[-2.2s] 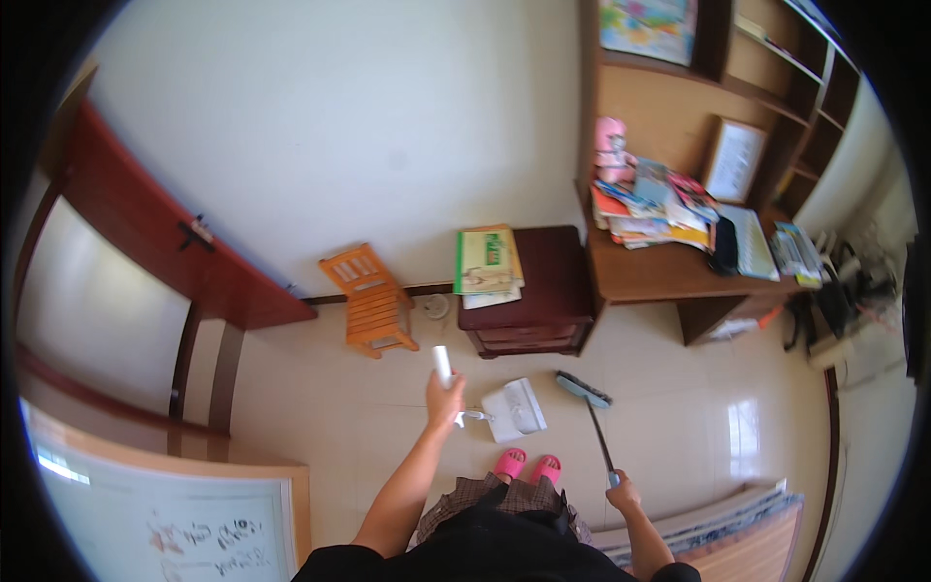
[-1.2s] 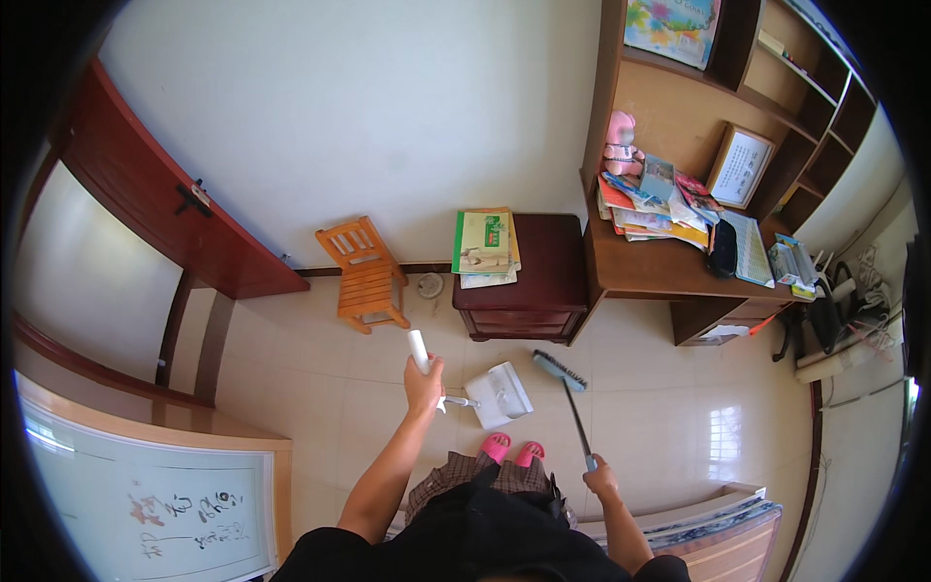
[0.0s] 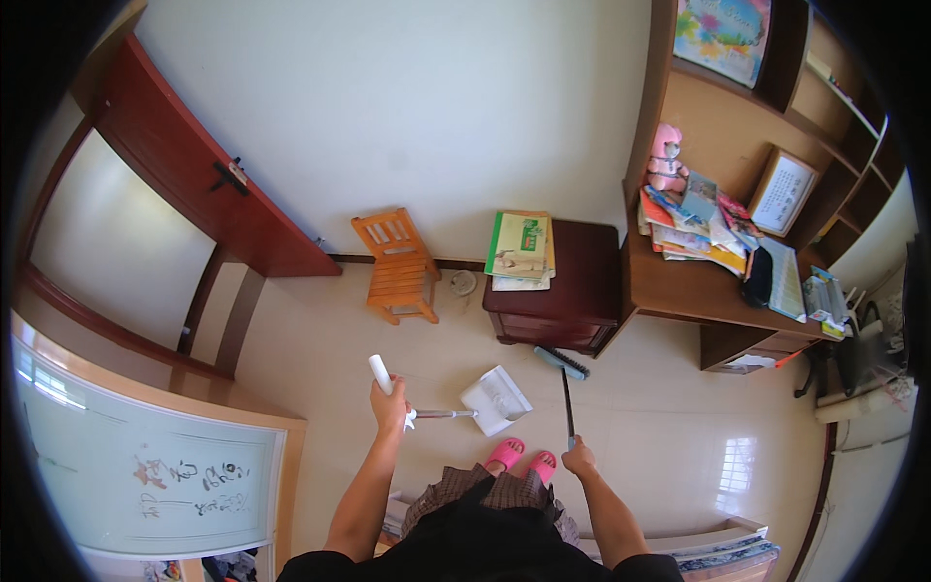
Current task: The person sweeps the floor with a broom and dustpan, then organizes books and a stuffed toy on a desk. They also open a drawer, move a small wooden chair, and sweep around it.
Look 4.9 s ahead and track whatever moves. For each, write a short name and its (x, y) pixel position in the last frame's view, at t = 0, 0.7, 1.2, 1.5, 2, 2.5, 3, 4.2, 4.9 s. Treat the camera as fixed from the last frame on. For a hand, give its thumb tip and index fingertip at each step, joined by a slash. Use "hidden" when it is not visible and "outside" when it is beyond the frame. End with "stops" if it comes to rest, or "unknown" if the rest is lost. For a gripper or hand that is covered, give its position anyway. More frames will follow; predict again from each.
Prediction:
broom with blue head and grip: (566, 386) (564, 409) (539, 394) (476, 405) (564, 423) (570, 453) (520, 431) (461, 453) (493, 417)
white long-handled dustpan: (489, 403) (478, 399) (434, 372) (407, 356) (414, 362) (432, 365) (432, 368) (380, 357) (362, 358)
left hand: (403, 380)/(398, 380) (389, 360)/(381, 362) (377, 321)/(370, 319) (378, 307)/(372, 305) (366, 308)/(361, 305) (373, 313)/(369, 310) (386, 315)/(383, 312) (371, 313)/(369, 308) (340, 314)/(340, 310)
right hand: (569, 457)/(577, 438) (588, 503)/(596, 480) (531, 470)/(542, 457) (482, 491)/(497, 472) (534, 497)/(556, 484) (523, 488)/(536, 484) (499, 519)/(520, 506) (414, 494)/(437, 496) (445, 455)/(467, 453)

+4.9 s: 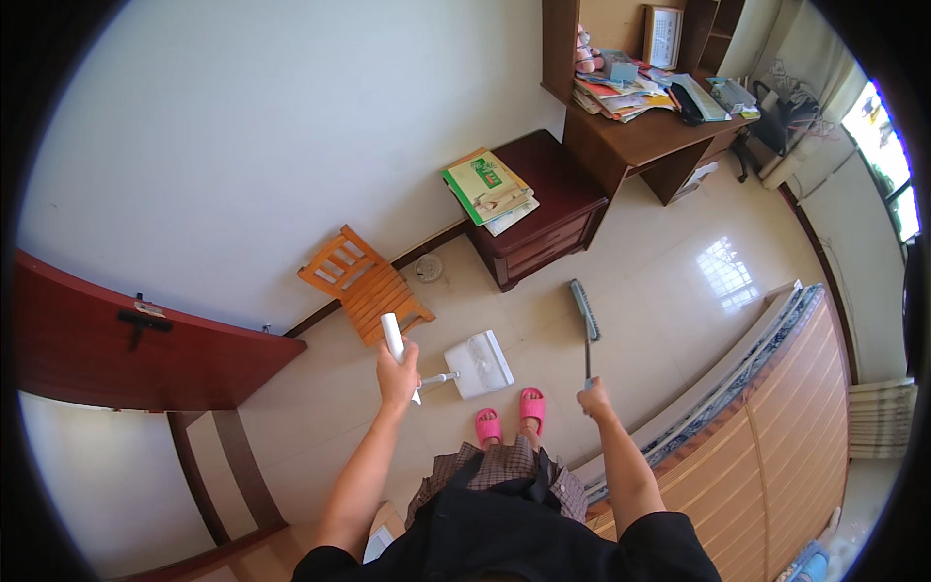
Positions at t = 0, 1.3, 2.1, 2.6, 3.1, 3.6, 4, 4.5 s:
broom with blue head and grip: (588, 336) (527, 383) (510, 360) (487, 369) (459, 316) (462, 275) (449, 296) (462, 297)
white long-handled dustpan: (473, 367) (458, 372) (361, 396) (265, 429) (255, 399) (286, 352) (313, 344) (308, 336)
left hand: (412, 344)/(404, 342) (374, 366)/(369, 368) (320, 405)/(318, 409) (279, 407)/(279, 410) (272, 402)/(275, 408) (278, 413)/(279, 418) (275, 414)/(280, 420) (220, 395)/(227, 404)
right hand: (580, 399)/(590, 384) (540, 442)/(549, 422) (540, 415)/(548, 398) (519, 421)/(524, 427) (485, 359)/(488, 359) (481, 310)/(481, 314) (481, 328)/(484, 325) (488, 331)/(491, 333)

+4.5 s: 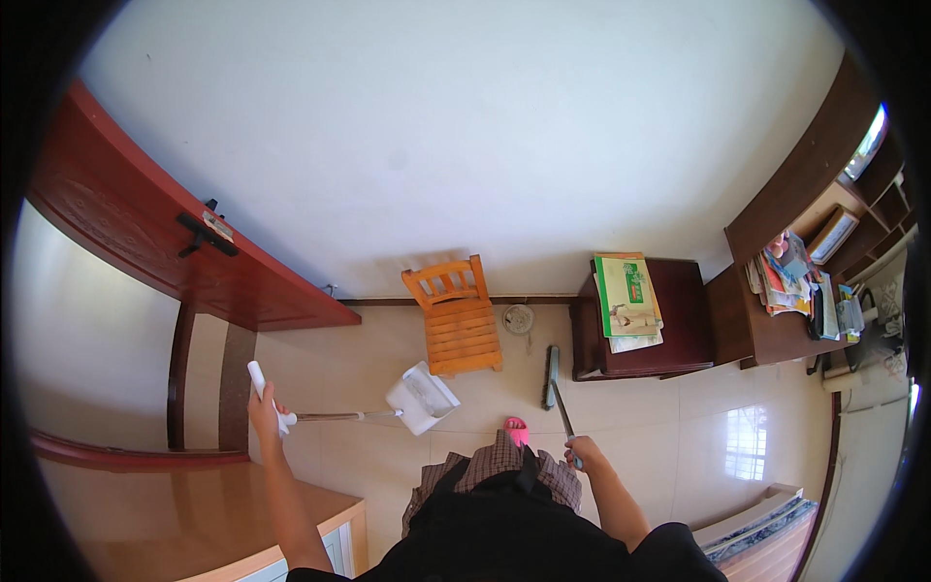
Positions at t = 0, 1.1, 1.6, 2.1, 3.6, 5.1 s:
broom with blue head and grip: (559, 399) (511, 418) (538, 411) (534, 416) (516, 424) (513, 425)
white long-handled dustpan: (416, 402) (396, 372) (406, 365) stops
left hand: (268, 382)/(273, 393) (277, 315)/(257, 311) (473, 377)/(471, 360) (504, 382)/(503, 366) (466, 408)/(476, 400) (141, 427)/(104, 456)
right hand: (566, 442)/(567, 446) (499, 462)/(492, 468) (529, 442)/(524, 448) (522, 431)/(517, 435) (479, 429)/(483, 424) (475, 428)/(482, 418)

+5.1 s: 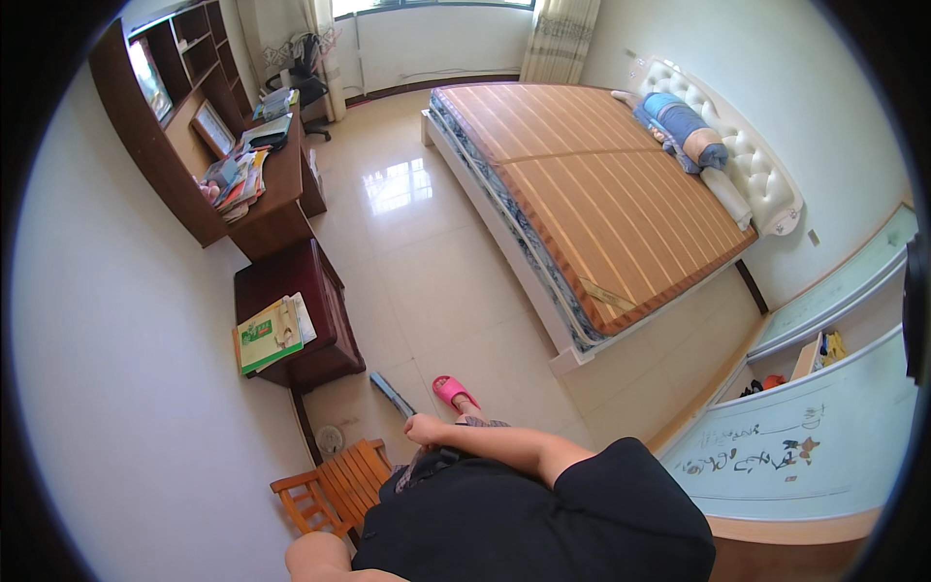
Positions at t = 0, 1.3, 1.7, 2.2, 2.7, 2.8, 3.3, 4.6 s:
broom with blue head and grip: (397, 402) (386, 412) (375, 442) (291, 382) (244, 343) (241, 347) (250, 383) (261, 347)
right hand: (413, 435)/(404, 433) (393, 429)/(394, 426) (376, 448)/(375, 442) (331, 360)/(326, 351) (341, 330)/(345, 327) (343, 327)/(348, 327) (351, 328)/(353, 327) (342, 316)/(338, 316)

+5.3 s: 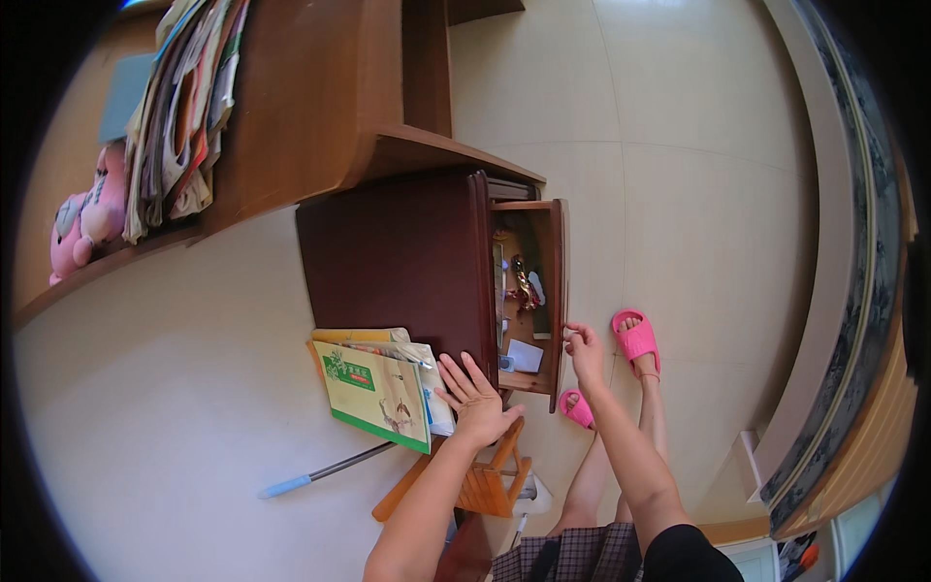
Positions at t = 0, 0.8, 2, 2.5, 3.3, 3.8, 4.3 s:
dark red wooden upper drawer: (532, 301) (529, 299) (533, 299) (533, 299) (534, 290) (507, 275) (508, 279)
right hand: (572, 335)/(568, 325) (568, 356)/(568, 341) (514, 267)/(511, 240) (520, 243)/(522, 233) (560, 356)/(571, 337) (507, 340)/(502, 331) (515, 282)/(521, 268)

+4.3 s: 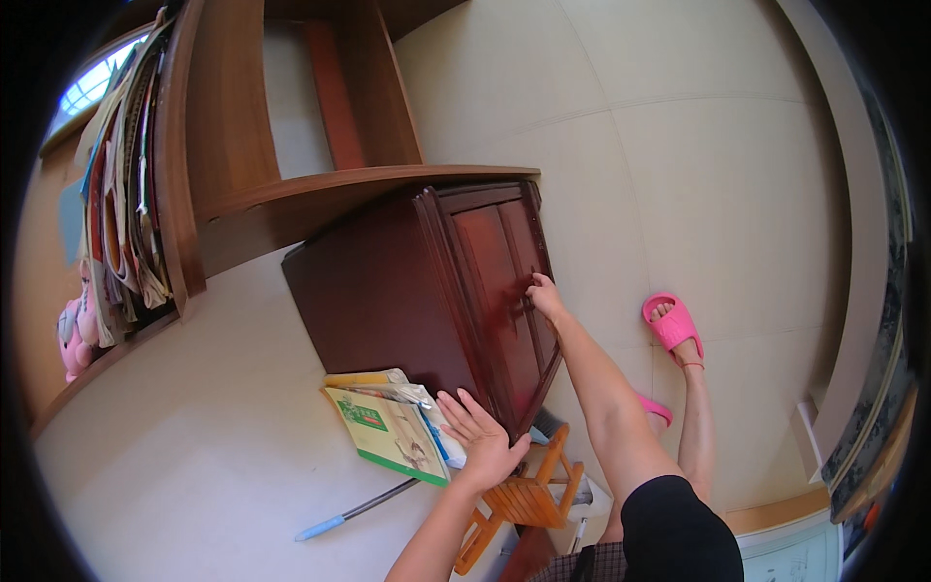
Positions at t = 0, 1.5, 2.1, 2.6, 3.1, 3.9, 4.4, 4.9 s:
stack of books with green and cream cover: (390, 429) (390, 429) (379, 429) (398, 415) (503, 406) (312, 570) (155, 540) (70, 418)
dark red wooden lower drawer: (529, 291) (532, 268) hidden hidden hidden hidden hidden hidden
left hand: (526, 434)/(457, 395) (541, 440)/(470, 389) (560, 423)/(501, 375) (523, 479)/(494, 470) (517, 461)/(535, 450) (363, 563)/(376, 524) (227, 579)/(230, 520) (126, 483)/(144, 434)
right hand: (526, 289)/(531, 272) (532, 307)/(536, 315) (398, 406)/(378, 358) (436, 406)/(431, 365) (553, 442)/(556, 422) outside unknown

